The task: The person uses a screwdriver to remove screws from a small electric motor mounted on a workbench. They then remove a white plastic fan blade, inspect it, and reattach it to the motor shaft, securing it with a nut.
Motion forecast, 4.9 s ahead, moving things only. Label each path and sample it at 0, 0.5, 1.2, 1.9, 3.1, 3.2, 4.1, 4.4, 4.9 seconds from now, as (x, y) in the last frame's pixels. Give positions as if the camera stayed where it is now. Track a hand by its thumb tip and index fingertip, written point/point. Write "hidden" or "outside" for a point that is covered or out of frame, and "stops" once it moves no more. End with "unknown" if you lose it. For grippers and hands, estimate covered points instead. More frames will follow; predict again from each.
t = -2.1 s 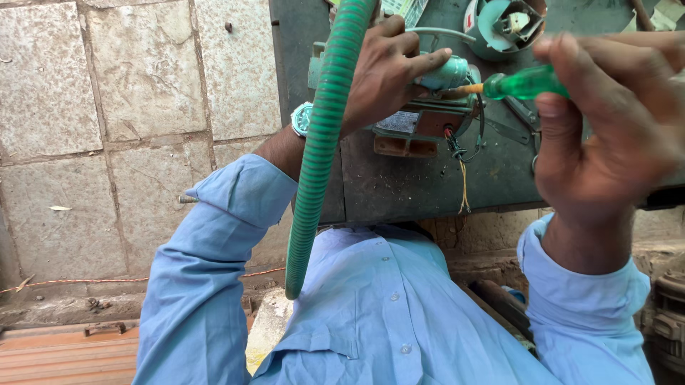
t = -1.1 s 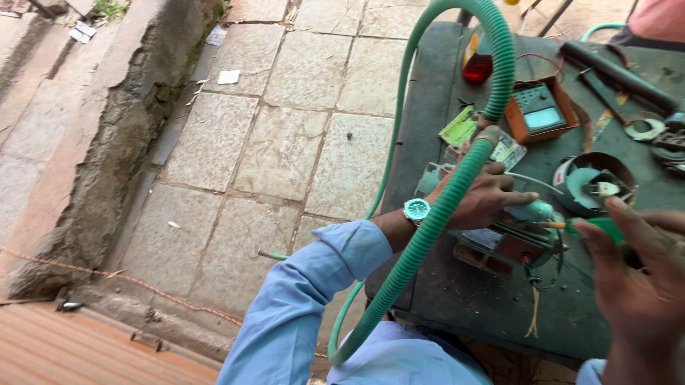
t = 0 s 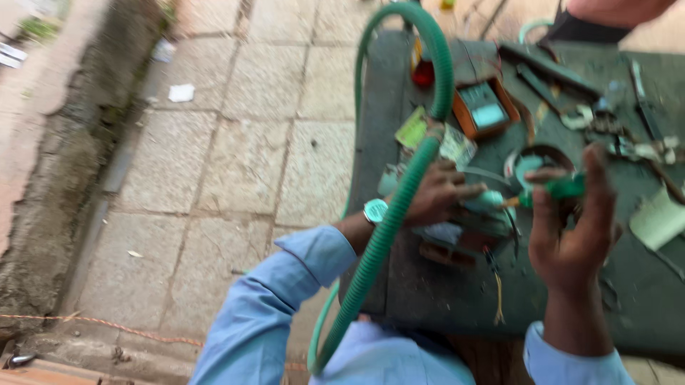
green-handled screwdriver: (535, 196) (485, 211) (484, 219) (478, 223) (480, 230) (479, 229) (479, 229) (560, 244) (513, 242)
left hand: (462, 211)/(485, 183) (452, 210)/(474, 186) (449, 211)/(469, 185) (448, 217)/(470, 188) (448, 217)/(467, 192) (449, 216)/(470, 190) (446, 212)/(466, 185) (444, 214)/(466, 185) (442, 218)/(464, 188)
right hand: (539, 184)/(595, 151) (474, 218)/(478, 190) (476, 215)/(484, 193) (463, 230)/(482, 198) (466, 225)/(483, 197) (465, 226)/(483, 197) (463, 226)/(481, 198) (545, 229)/(541, 217) (506, 226)/(511, 219)

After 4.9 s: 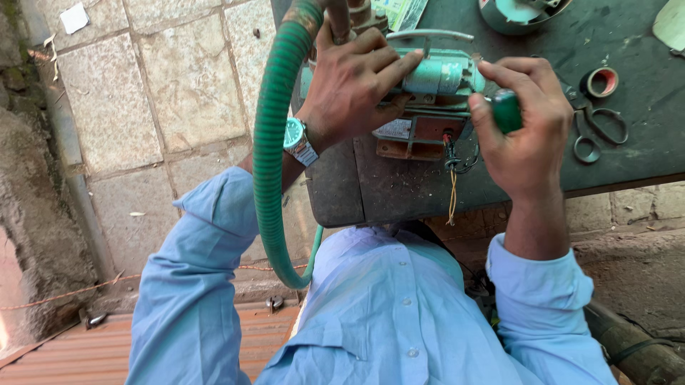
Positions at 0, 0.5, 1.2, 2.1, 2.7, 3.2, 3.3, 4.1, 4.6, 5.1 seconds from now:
green-handled screwdriver: (503, 109) (521, 96) (471, 154) stops
teal electric pump motor with hoses: (415, 98) (416, 97) (417, 102) (391, 105) (391, 108) (389, 116) (389, 113) (384, 104) stops
left hand: (400, 104)/(417, 49) (400, 103)/(418, 46) (402, 106)/(420, 50) (392, 98)/(404, 58) (389, 101)/(403, 58) (386, 105)/(399, 65) (383, 111)/(397, 64) (377, 91)/(389, 51) (378, 99)/(388, 55) (380, 92)/(391, 52)
right hand: (484, 95)/(494, 78) (518, 118)/(529, 97) (530, 111)/(533, 103) (409, 114)/(412, 106) (405, 117)/(406, 109) (404, 124)/(407, 118) (401, 119)/(406, 113) (386, 114)/(390, 109) (389, 118)/(388, 113) (389, 115)/(388, 106)

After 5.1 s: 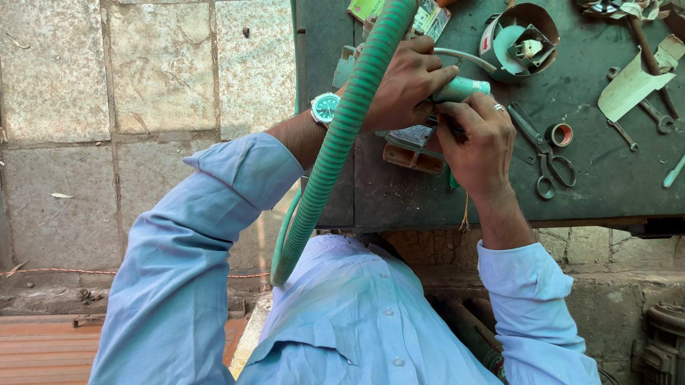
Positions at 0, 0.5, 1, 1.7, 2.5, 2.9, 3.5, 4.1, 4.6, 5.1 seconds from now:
green-handled screwdriver: (453, 181) (453, 181) (453, 181) (453, 181) (655, 146) (563, 136) (562, 116) (559, 116) (558, 118) (549, 118)
right hand: (438, 118)/(442, 109) (441, 115)/(445, 109) (439, 116)/(444, 109) (519, 116)/(525, 111) outside/(656, 169) (619, 157)/outside (597, 123)/outside (596, 121)/(681, 118) (598, 121)/(674, 115) (586, 124)/(664, 112)

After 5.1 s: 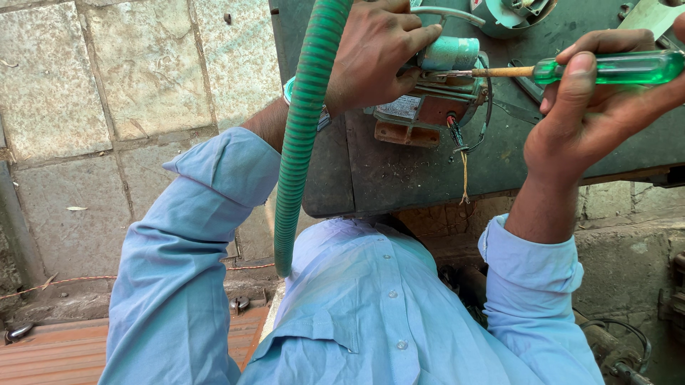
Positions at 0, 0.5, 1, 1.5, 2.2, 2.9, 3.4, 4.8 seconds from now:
green-handled screwdriver: (546, 72) (523, 72) (480, 51) (493, 60) (502, 77) (464, 146) (515, 191) (418, 211)
teal electric pump motor with hoses: (420, 82) (418, 83) (418, 83) (419, 82) (419, 83) (407, 94) (397, 105) (373, 101)
left hand: (413, 70)/(434, 21) (411, 70)/(435, 22) (409, 67)/(433, 23) (416, 69)/(438, 29) (411, 78)/(432, 32) (400, 105)/(423, 93) (386, 118)/(404, 95) (352, 116)/(385, 90)
right hand: (582, 69)/(672, 42) (500, 71)/(584, 27) (479, 60)/outside (514, 52)/outside (492, 74)/(516, 20) (462, 166)/(471, 159) (593, 190)/(615, 168) (419, 214)/(419, 184)

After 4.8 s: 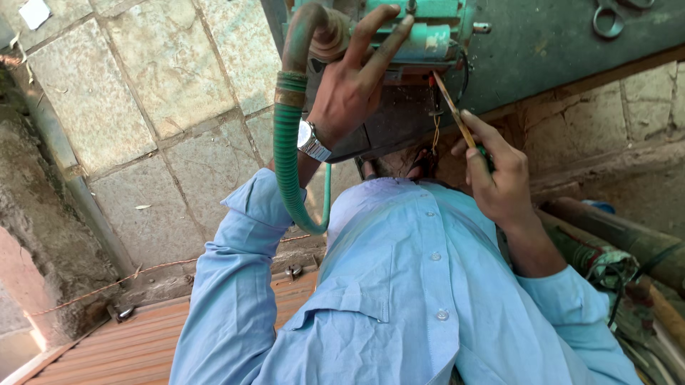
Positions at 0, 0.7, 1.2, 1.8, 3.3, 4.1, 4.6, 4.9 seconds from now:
green-handled screwdriver: (471, 141) (457, 128) (480, 103) (469, 30) (469, 61) (527, 114) (450, 157) (435, 156)
teal electric pump motor with hoses: (398, 34) (387, 28) (395, 28) (420, 11) (412, 30) (467, 87) (450, 53) (446, 45)
left hand: (380, 58)/(409, 16) (372, 60)/(415, 14) (361, 70)/(407, 26) (377, 67)/(422, 35) (386, 115)/(414, 91) (477, 87)/(499, 95) (428, 55)/(482, 64) (422, 35)/(482, 41)
right hand: (473, 146)/(467, 113) (453, 136)/(453, 100) (456, 100)/(475, 66) (438, 35)/(460, 17) (443, 53)/(472, 47) (489, 89)/(518, 110) (437, 161)/(460, 144) (423, 166)/(444, 148)

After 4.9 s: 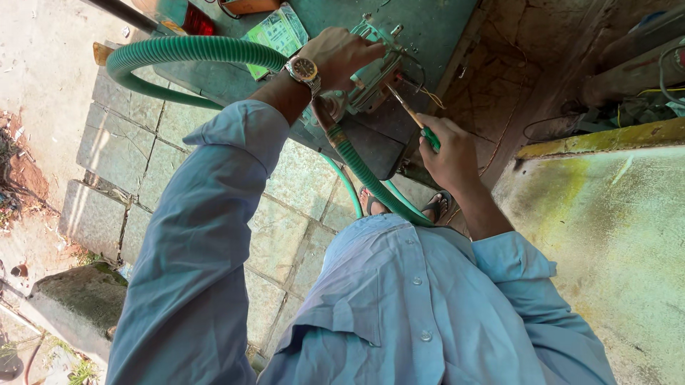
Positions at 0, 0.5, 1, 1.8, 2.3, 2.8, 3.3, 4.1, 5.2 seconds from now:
green-handled screwdriver: (421, 125) (415, 115) (412, 113) (405, 106) (398, 107) (377, 114) (395, 118) (389, 112) (389, 107)
teal electric pump motor with hoses: (364, 73) (361, 83) (361, 85) (362, 85) (358, 88) (342, 107) (357, 99) (362, 99) (356, 93)
left hand: (349, 84)/(377, 50) (354, 90)/(381, 61) (349, 87)/(378, 62) (349, 84)/(379, 62) (353, 94)/(380, 72) (347, 101)/(357, 86) (363, 102)/(378, 82) (362, 108)/(380, 84) (355, 98)/(373, 82)
right hand: (422, 138)/(420, 115) (416, 128)/(415, 113) (417, 126)/(415, 112) (412, 126)/(410, 115) (405, 122)/(410, 106) (386, 125)/(386, 111) (401, 124)/(404, 114) (401, 116)/(409, 110) (399, 114)/(402, 104)

